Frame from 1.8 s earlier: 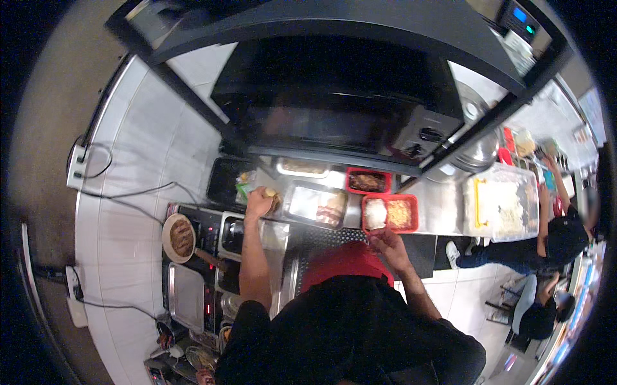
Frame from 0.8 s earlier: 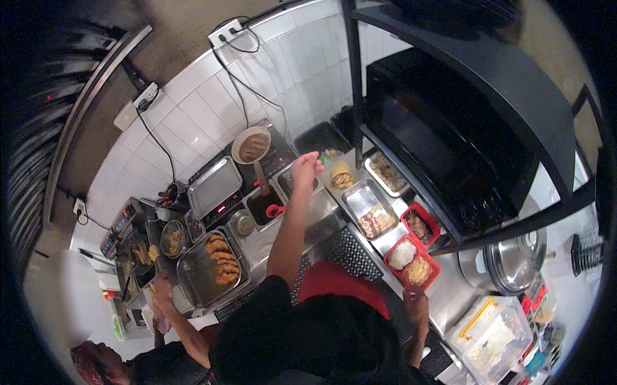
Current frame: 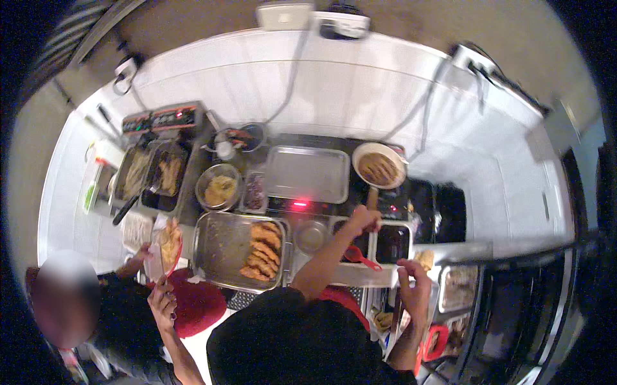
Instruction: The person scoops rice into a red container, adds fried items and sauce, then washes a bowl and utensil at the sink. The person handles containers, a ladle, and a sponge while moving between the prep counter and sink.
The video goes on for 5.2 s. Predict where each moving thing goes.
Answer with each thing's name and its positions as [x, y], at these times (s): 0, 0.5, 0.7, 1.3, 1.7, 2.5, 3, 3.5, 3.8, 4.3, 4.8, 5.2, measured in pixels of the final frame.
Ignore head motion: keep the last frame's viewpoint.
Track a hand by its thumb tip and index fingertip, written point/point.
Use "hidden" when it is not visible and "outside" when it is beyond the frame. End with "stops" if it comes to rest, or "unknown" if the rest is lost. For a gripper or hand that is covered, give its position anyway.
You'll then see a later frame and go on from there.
small cream frying pan with wooden handle: [378, 167] [397, 194] [395, 193] [398, 198] [401, 207] [401, 209] [415, 274] [409, 343] [403, 358] [394, 365] stops
metal tongs: hidden hidden [241, 138] [279, 148] [262, 142] [260, 145] [428, 301] outside outside outside outside outside
cooked meat strips: [378, 168] [396, 195] [393, 193] [396, 199] [399, 208] [400, 209] [417, 275] [407, 340] [401, 355] [394, 362] [392, 361] [392, 358]
left hand: [380, 214]/[377, 217] [376, 246]/[373, 240] [372, 244]/[365, 244] [376, 248]/[367, 254] [377, 254]/[370, 256] [361, 264]/[357, 265] [359, 290]/[355, 287] [361, 344]/[349, 338] [352, 362]/[343, 356] [342, 366]/[335, 359] stops
right hand: [398, 272]/[399, 264] [241, 163]/[237, 152] [248, 152]/[248, 143] [289, 154]/[290, 144] [272, 155]/[276, 146] [267, 169]/[269, 162] [411, 324]/[410, 313] outside outside outside outside outside

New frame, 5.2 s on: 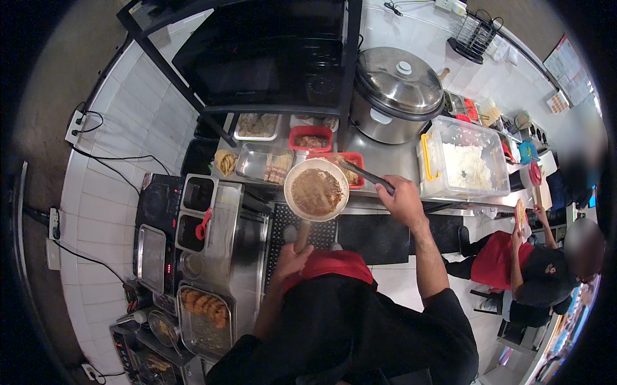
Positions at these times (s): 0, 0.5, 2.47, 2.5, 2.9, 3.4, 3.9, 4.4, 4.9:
small cream frying pan with wooden handle: [316, 190] [299, 194] [304, 193] [303, 193] [304, 187] [316, 185] [301, 188] [305, 184] [314, 180]
metal tongs: [366, 175] [364, 168] [358, 177] [356, 178] [339, 187] [341, 191] [359, 169] [340, 186] [339, 182]
cooked meat strips: [315, 192] [300, 195] [304, 194] [303, 194] [304, 190] [315, 187] [346, 173] stops
right hand: [380, 187]/[383, 182] [375, 176]/[380, 171] [367, 184]/[372, 179] [367, 185]/[372, 180] [356, 197]/[359, 191] [352, 198]/[354, 192] [369, 178]/[373, 174] [354, 195]/[358, 189] [350, 190]/[352, 185]

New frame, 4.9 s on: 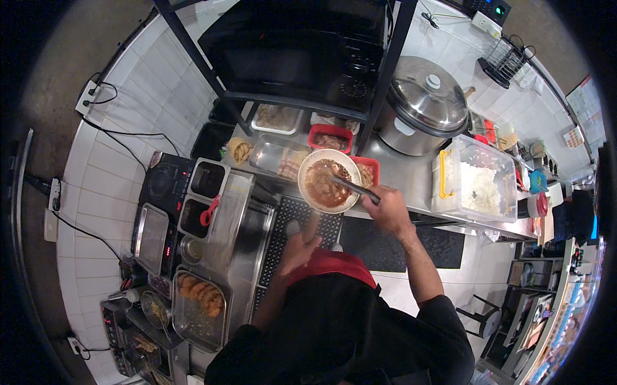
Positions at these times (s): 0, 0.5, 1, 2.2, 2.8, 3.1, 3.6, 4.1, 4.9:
small cream frying pan with wooden handle: [329, 181] [312, 187] [309, 186] [265, 180] [179, 277] [177, 289] [173, 292] [179, 267] [267, 218]
metal tongs: [356, 188] [374, 178] [367, 190] [367, 180] [120, 269] [124, 272] hidden hidden hidden
wooden spoon: hidden hidden hidden hidden hidden hidden [135, 265] [122, 245] [285, 205]
left hand: [320, 239]/[313, 244] [308, 244]/[302, 251] [305, 244]/[298, 251] [290, 236]/[293, 251] [220, 298]/[224, 297] [215, 304]/[220, 302] [209, 307]/[212, 304] [217, 294]/[217, 297] [290, 275]/[284, 274]
right hand: [366, 198]/[368, 193] [382, 187]/[387, 186] [374, 201]/[379, 197] [384, 189]/[377, 196] [124, 264]/[122, 255] [122, 271]/[120, 260] [124, 257]/[123, 254] [136, 237]/[138, 238] [308, 213]/[299, 205]

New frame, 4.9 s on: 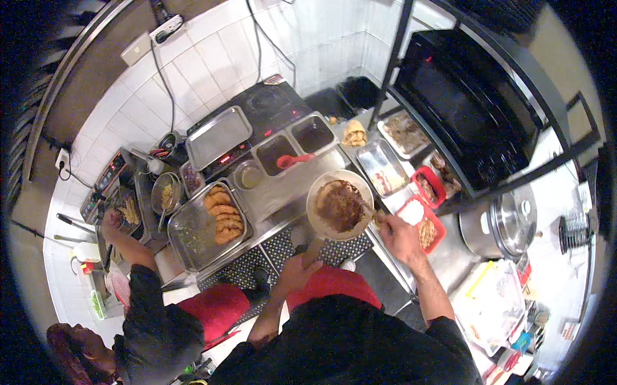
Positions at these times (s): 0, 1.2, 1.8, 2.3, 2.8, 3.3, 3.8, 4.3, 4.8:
small cream frying pan with wooden handle: [340, 205] [404, 222] [409, 220] [412, 216] [414, 209] [419, 212] [419, 214] [418, 212] [416, 206]
wooden spoon: [368, 209] [430, 232] [417, 248] [432, 232] [429, 233] [438, 230] [433, 220] [436, 224] [422, 231]
left hand: [320, 264]/[313, 259] [360, 259]/[350, 252] [364, 255]/[352, 250] [371, 256]/[359, 256] [379, 253]/[368, 247] [385, 255]/[375, 252] [380, 257]/[372, 250] [377, 251]/[369, 249] [378, 247]/[370, 247]
right hand: [381, 229]/[379, 217] [432, 253]/[434, 249] [435, 261]/[437, 254] [434, 254]/[438, 249] [430, 253]/[434, 250] [433, 256]/[439, 253] [427, 249]/[433, 247] [427, 249]/[430, 245] [416, 259]/[422, 249]

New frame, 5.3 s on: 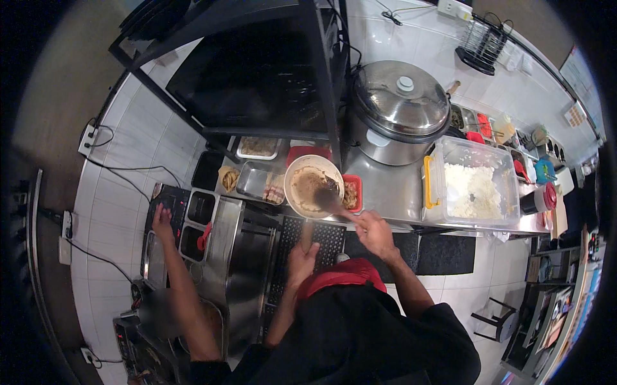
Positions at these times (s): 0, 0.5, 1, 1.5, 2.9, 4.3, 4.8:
small cream frying pan with wooden handle: [313, 187] [311, 189] [314, 188] [324, 190] [306, 189] [317, 185] [326, 181]
wooden spoon: [335, 207] [333, 193] [322, 208] [325, 187] [332, 197] [374, 197] [378, 196]
left hand: [317, 245]/[312, 247] [318, 245]/[314, 251] [321, 248]/[315, 249] [326, 247]/[323, 244] [315, 247]/[313, 253] [330, 244]/[330, 247] [347, 242]/[343, 242]
right hand: [357, 227]/[354, 218] [349, 215]/[349, 206] [349, 224]/[353, 216] [348, 195]/[345, 193] [357, 220]/[361, 212] [381, 225]/[383, 225] [383, 225]/[384, 224]

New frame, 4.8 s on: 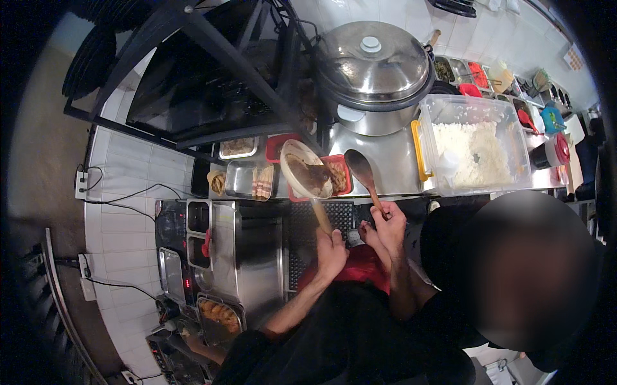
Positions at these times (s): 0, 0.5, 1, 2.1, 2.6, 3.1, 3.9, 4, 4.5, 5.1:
small cream frying pan with wooden handle: [306, 169] [311, 173] [309, 178] [305, 175] [309, 180] [308, 178] [305, 183] [303, 183] [290, 186] [222, 208]
wooden spoon: [364, 175] [366, 177] [364, 179] [337, 189] [330, 183] [345, 182] [349, 178] [350, 179] [348, 178] [268, 201]
left hand: [338, 230]/[334, 230] [344, 230]/[343, 233] [334, 240]/[325, 234] [328, 241]/[320, 232] [329, 242]/[326, 242] [328, 242]/[325, 239] [324, 246]/[321, 245] [323, 246]/[320, 245] [312, 250]/[311, 249] [247, 270]/[251, 263]
right hand: [374, 207]/[377, 204] [376, 209]/[379, 206] [375, 209]/[378, 207] [357, 207]/[361, 201] [353, 201]/[358, 195] [360, 202]/[365, 198] [362, 201]/[368, 196] [364, 200]/[369, 196] [356, 199]/[361, 199] [286, 216]/[281, 226]

